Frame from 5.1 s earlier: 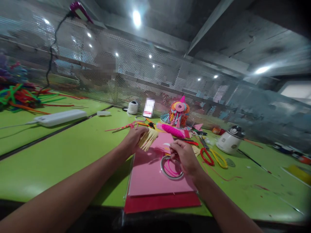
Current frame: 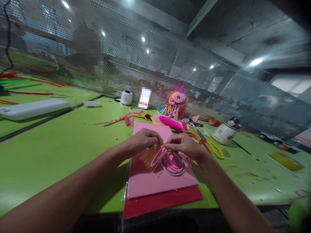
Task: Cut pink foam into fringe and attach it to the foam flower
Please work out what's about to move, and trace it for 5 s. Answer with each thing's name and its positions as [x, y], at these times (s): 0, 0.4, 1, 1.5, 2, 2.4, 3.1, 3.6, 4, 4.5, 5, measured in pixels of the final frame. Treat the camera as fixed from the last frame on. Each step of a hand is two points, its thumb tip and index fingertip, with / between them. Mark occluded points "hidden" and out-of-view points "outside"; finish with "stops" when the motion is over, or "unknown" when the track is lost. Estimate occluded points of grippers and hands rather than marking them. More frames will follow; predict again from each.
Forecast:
yellow foam fringe: [150, 155] [154, 151] [156, 147] [157, 144] [163, 142] [164, 141] [167, 135] [167, 135] [168, 135] [166, 136] [161, 132]
pink foam fringe: [158, 156] [164, 155] [165, 164] [160, 157] [159, 155] [160, 156] [161, 148] [161, 148] [161, 149] [161, 149] [158, 145]
left hand: [157, 144]/[163, 147] [160, 141]/[162, 141] [157, 141]/[161, 136] [156, 141]/[160, 143] [164, 146]/[163, 151] [164, 147]/[166, 150] [163, 142]/[163, 146] [163, 141]/[165, 143] [163, 142]/[166, 144] [165, 140]/[163, 146] [158, 136]/[157, 141]
right hand: [166, 147]/[168, 151] [175, 148]/[176, 150] [170, 153]/[171, 155] [169, 149]/[173, 155] [168, 147]/[169, 153] [168, 147]/[168, 152] [172, 138]/[177, 147] [169, 138]/[171, 147] [169, 141]/[170, 148] [167, 143]/[165, 149] [166, 144]/[165, 150]

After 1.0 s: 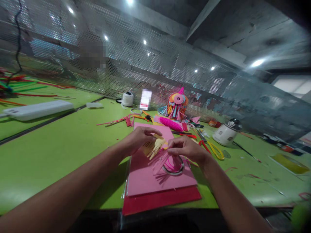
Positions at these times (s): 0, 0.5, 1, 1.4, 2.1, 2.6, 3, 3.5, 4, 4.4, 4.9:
yellow foam fringe: [155, 147] [156, 144] [162, 142] [163, 142] [166, 135] [166, 135] [167, 135] [165, 136] [161, 132] [162, 131] [166, 132]
pink foam fringe: [162, 163] [158, 156] [157, 155] [158, 155] [159, 148] [159, 148] [159, 149] [159, 149] [157, 145] [159, 144] [160, 146]
left hand: [156, 141]/[161, 136] [155, 141]/[159, 143] [163, 146]/[162, 151] [163, 147]/[165, 150] [162, 142]/[162, 146] [162, 141]/[164, 144] [163, 142]/[165, 144] [164, 140]/[162, 146] [157, 136]/[156, 141] [158, 134]/[157, 140] [163, 137]/[164, 141]
right hand: [169, 153]/[170, 155] [168, 149]/[172, 155] [167, 147]/[168, 153] [167, 147]/[167, 153] [170, 138]/[175, 147] [168, 139]/[170, 147] [167, 141]/[169, 148] [166, 143]/[164, 149] [165, 144]/[164, 150] [167, 142]/[166, 145] [166, 139]/[164, 143]

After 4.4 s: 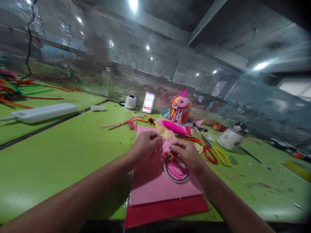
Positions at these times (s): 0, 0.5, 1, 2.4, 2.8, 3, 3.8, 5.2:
yellow foam fringe: [166, 135] [171, 136] [166, 135] [167, 157] [166, 163] [167, 164] [168, 154] [161, 161]
pink foam fringe: [163, 148] [164, 151] [169, 147] [164, 150] [162, 156] [162, 157] [160, 171] [170, 164]
left hand: [163, 138]/[161, 144] [168, 142]/[168, 145] [164, 134]/[163, 144] [167, 137]/[166, 141] [166, 142]/[165, 147] [165, 142]/[164, 147] [168, 146]/[166, 150] [169, 145]/[170, 149]
right hand: [172, 147]/[171, 150] [171, 144]/[169, 147] [183, 143]/[182, 146] [174, 144]/[171, 148] [171, 148]/[170, 152] [170, 149]/[170, 154] [173, 159]/[172, 161] [173, 147]/[174, 156]

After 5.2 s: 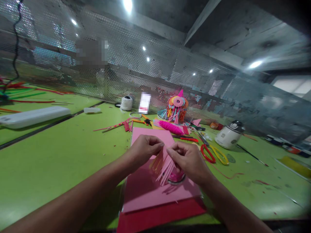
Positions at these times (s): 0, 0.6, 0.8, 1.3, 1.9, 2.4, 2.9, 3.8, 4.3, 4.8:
yellow foam fringe: [156, 163] [157, 164] [158, 164] [157, 165] [159, 159] [161, 160] [162, 158] [162, 161] [158, 159] [158, 160]
pink foam fringe: [166, 166] [166, 166] [166, 166] [166, 167] [166, 162] [168, 160] [168, 156] [165, 157] stops
right hand: [168, 149]/[170, 158] [169, 149]/[171, 157] [168, 149]/[171, 157] [168, 149]/[171, 157] [169, 148]/[171, 149] [172, 146]/[174, 143] [174, 146]/[172, 142] [172, 147]/[173, 151] [176, 138]/[171, 149] [170, 146]/[169, 152]

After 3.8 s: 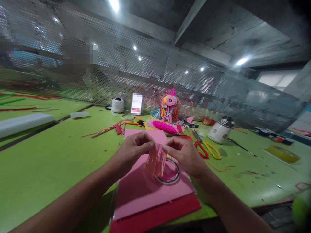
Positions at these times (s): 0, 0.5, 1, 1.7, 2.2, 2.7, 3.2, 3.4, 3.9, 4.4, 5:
yellow foam fringe: [154, 163] [150, 162] [150, 162] [147, 162] [147, 166] [143, 159] [143, 158] [133, 151] [127, 146] [130, 153] [132, 159]
pink foam fringe: [156, 159] [156, 158] [157, 157] [151, 154] [154, 160] [149, 153] [142, 151] [133, 145] [129, 141] [132, 148] [135, 154]
left hand: [156, 144]/[155, 145] [157, 146]/[156, 150] [156, 145]/[156, 149] [152, 145]/[150, 148] [157, 148]/[155, 149] [153, 143]/[150, 146] [148, 142]/[144, 143] [140, 135]/[137, 138] [138, 137]/[137, 137] [136, 144]/[135, 141] [140, 149]/[139, 149]
right hand: [164, 148]/[164, 151] [167, 139]/[163, 150] [162, 147]/[161, 153] [164, 139]/[159, 138] [159, 149]/[158, 141] [159, 143]/[158, 146] [166, 135]/[165, 140] [172, 132]/[171, 135] [171, 133]/[171, 137] [159, 156]/[153, 154] [160, 146]/[158, 148]

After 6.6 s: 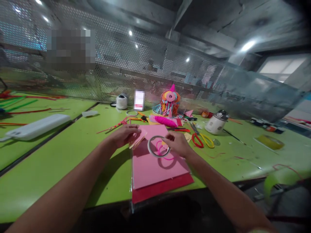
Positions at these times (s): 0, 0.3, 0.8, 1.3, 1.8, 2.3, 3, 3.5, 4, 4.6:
yellow foam fringe: [136, 142] [136, 132] [133, 132] [139, 138] [140, 145] [136, 151] [144, 151] [149, 159] [152, 159] [149, 145]
pink foam fringe: [139, 137] [137, 129] [136, 128] [137, 135] [136, 143] [134, 148] [139, 150] [144, 157] [147, 156] [151, 140]
thin white tape roll: [159, 146] [158, 125] [156, 132] [156, 132] [161, 131] [165, 129] [165, 121] [160, 127] stops
left hand: [141, 133]/[141, 130] [136, 126]/[134, 126] [135, 123]/[133, 123] [142, 128]/[142, 127] [143, 135]/[147, 124] [141, 141]/[149, 131] [144, 140]/[148, 136] [148, 149]/[155, 141] [150, 147]/[157, 135] [151, 135]/[149, 136]
right hand: [164, 139]/[165, 142] [163, 123]/[165, 126] [160, 126]/[162, 128] [160, 127]/[162, 129] [163, 126]/[165, 129] [166, 128]/[167, 130] [168, 120]/[169, 120] [160, 132]/[162, 137] [151, 144]/[154, 145] [159, 135]/[160, 139]

